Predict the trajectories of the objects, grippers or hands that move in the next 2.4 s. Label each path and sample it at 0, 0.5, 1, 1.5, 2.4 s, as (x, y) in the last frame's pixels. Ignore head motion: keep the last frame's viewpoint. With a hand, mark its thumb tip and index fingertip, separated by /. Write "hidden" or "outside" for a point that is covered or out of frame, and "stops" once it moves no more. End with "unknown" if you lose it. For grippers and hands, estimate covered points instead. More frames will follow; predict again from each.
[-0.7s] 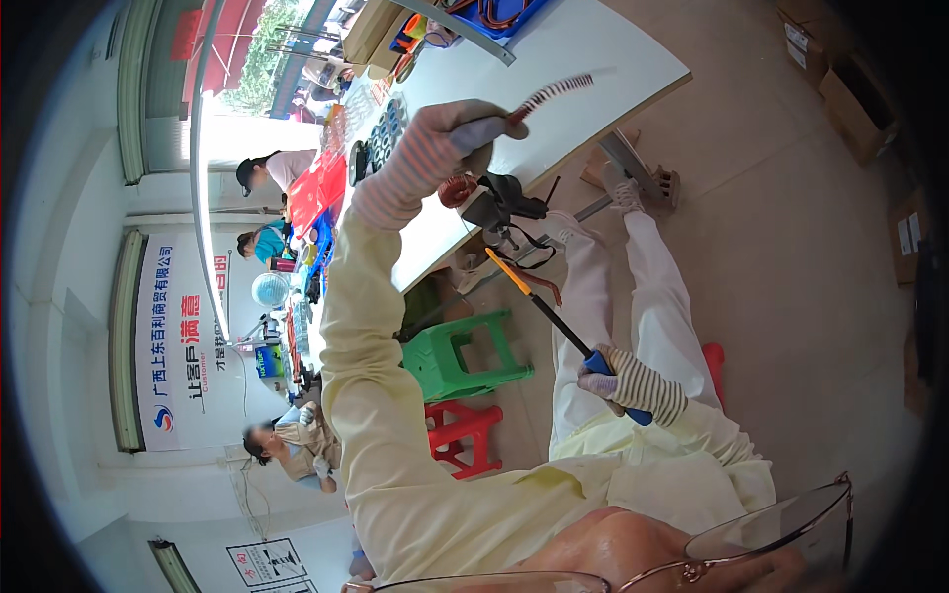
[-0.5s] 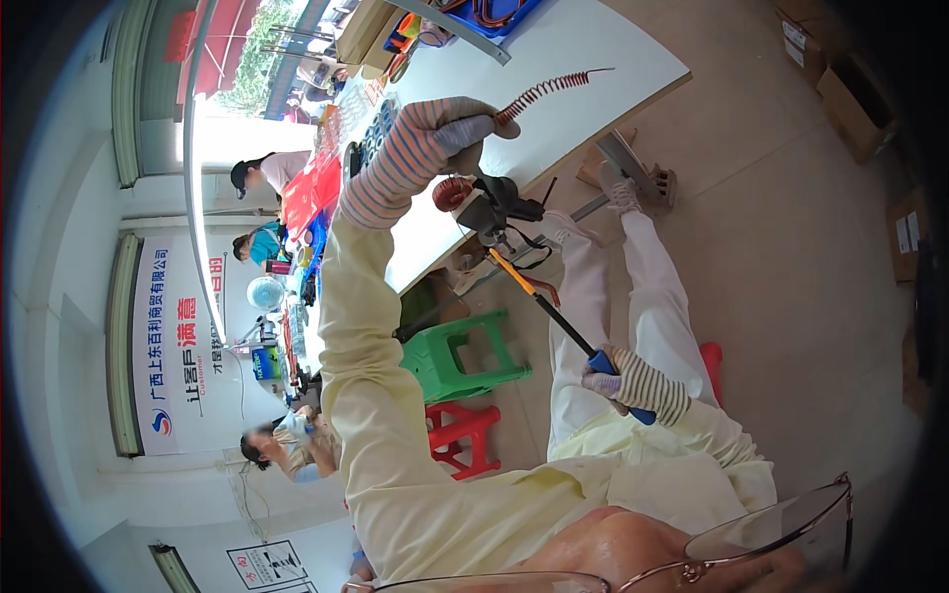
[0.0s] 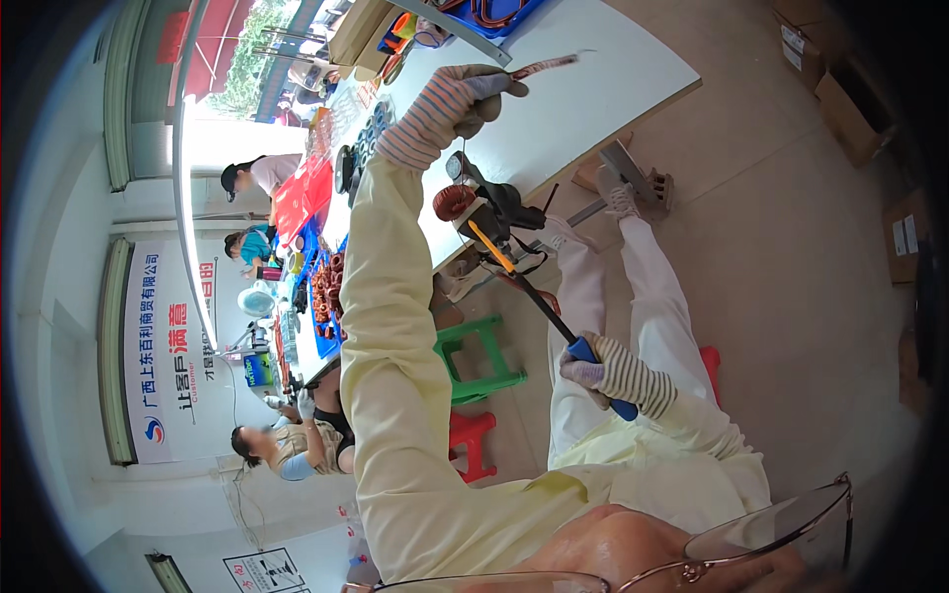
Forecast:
coiled copper wire: (531, 68) (433, 144) (516, 303) (568, 85) (509, 77)
hook tool with blue handle and orange tip: (552, 316) (509, 326) (643, 447) (561, 337) (543, 304)
left hand: (502, 81)/(517, 93) (430, 158)/(440, 152) (491, 206)/(509, 182) (511, 130)/(520, 124) (487, 111)/(498, 106)
right hand: (566, 368)/(570, 362) (528, 337)/(537, 353) (659, 481)/(652, 483) (574, 385)/(578, 375) (547, 348)/(555, 347)

